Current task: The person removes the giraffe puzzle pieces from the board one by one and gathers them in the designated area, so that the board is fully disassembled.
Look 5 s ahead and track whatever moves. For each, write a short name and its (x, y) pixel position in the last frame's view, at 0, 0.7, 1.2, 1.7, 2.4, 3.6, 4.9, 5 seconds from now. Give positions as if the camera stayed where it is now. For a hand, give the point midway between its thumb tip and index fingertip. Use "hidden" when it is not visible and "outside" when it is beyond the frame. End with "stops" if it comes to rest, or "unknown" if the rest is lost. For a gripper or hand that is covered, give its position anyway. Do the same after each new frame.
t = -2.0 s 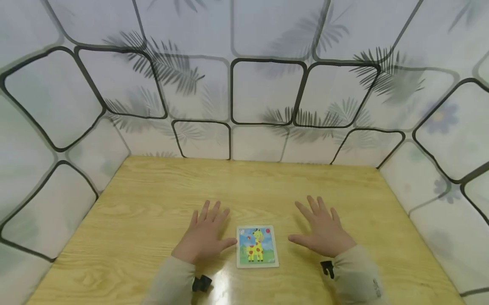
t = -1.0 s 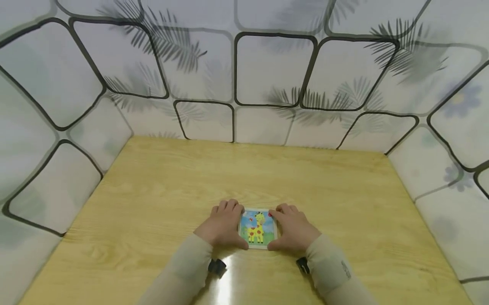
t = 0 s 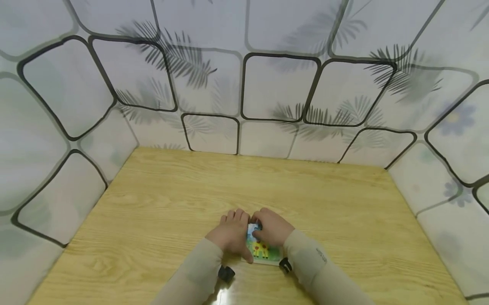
blue sky puzzle piece with white cloud: (255, 229) (286, 221) (292, 229) hidden hidden hidden (293, 230) (293, 230)
giraffe head puzzle piece: (263, 229) (263, 229) (263, 229) (263, 229) (258, 227) (267, 215) (303, 231) hidden
right hand: (251, 229) (286, 217) (293, 226) (256, 227) (255, 230) (267, 213) (295, 223) (286, 222)

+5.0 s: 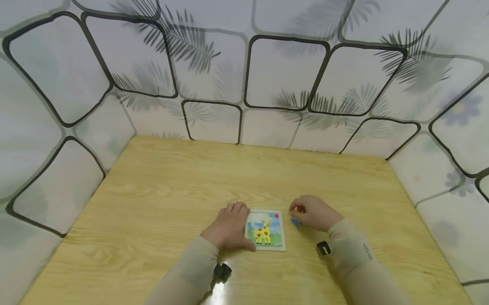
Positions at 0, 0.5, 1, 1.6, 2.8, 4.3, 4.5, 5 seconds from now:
blue sky puzzle piece with red sun: (275, 219) (275, 219) (273, 218) (273, 220) (313, 215) (331, 222) stops
right hand: (289, 213) (272, 219) (272, 222) (271, 221) (311, 209) (249, 229) stops

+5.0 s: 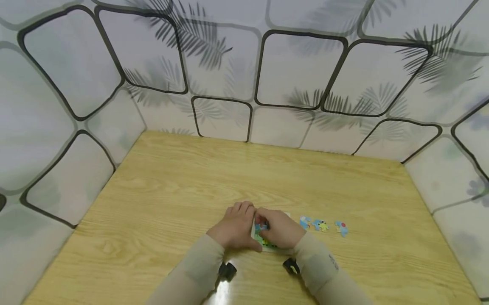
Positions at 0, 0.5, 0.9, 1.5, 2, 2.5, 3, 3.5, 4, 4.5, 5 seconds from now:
blue puzzle piece with giraffe rump: (261, 228) (261, 227) (284, 221) (306, 240) stops
giraffe neck and body puzzle piece: (273, 230) (273, 230) (273, 230) (273, 230) (273, 230) (273, 230) (273, 230) (278, 228) (311, 225) (324, 245) (323, 245)
right hand: (258, 229) (259, 225) (283, 217) (307, 238) (303, 235) (270, 228) (271, 227) (278, 227) (310, 218) (324, 241) (295, 229)

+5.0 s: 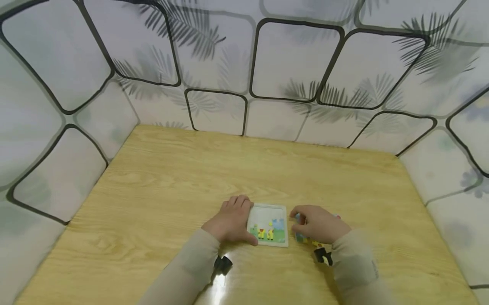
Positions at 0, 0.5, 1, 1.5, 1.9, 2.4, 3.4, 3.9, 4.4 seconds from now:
light blue puzzle piece with yellow tab: (278, 225) (278, 225) (279, 227) (300, 217) (338, 237) stops
green grass puzzle piece with yellow tab: (254, 232) (254, 232) (254, 232) (254, 232) (254, 232) (254, 232) (254, 232) (256, 232) (278, 231)
right hand: (290, 223) (280, 228) (283, 228) (301, 220) (338, 235) (338, 239) (257, 233) (257, 229) (280, 230)

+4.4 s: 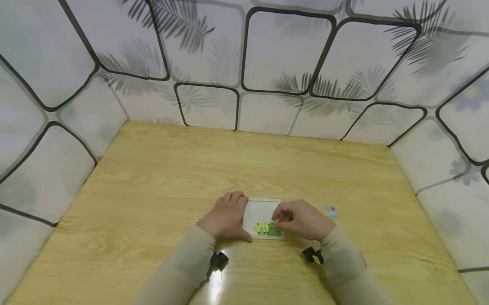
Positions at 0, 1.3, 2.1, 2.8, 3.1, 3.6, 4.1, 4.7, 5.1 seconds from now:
green grass puzzle piece with yellow tab: (273, 226) (297, 255) stops
giraffe legs puzzle piece: (262, 229) (262, 229) (261, 227) (263, 228) (271, 223) (318, 248) (314, 251) stops
right hand: (274, 225) (263, 230) (257, 230) (261, 227) (271, 222) (315, 245) (309, 247) (277, 227) (276, 226)

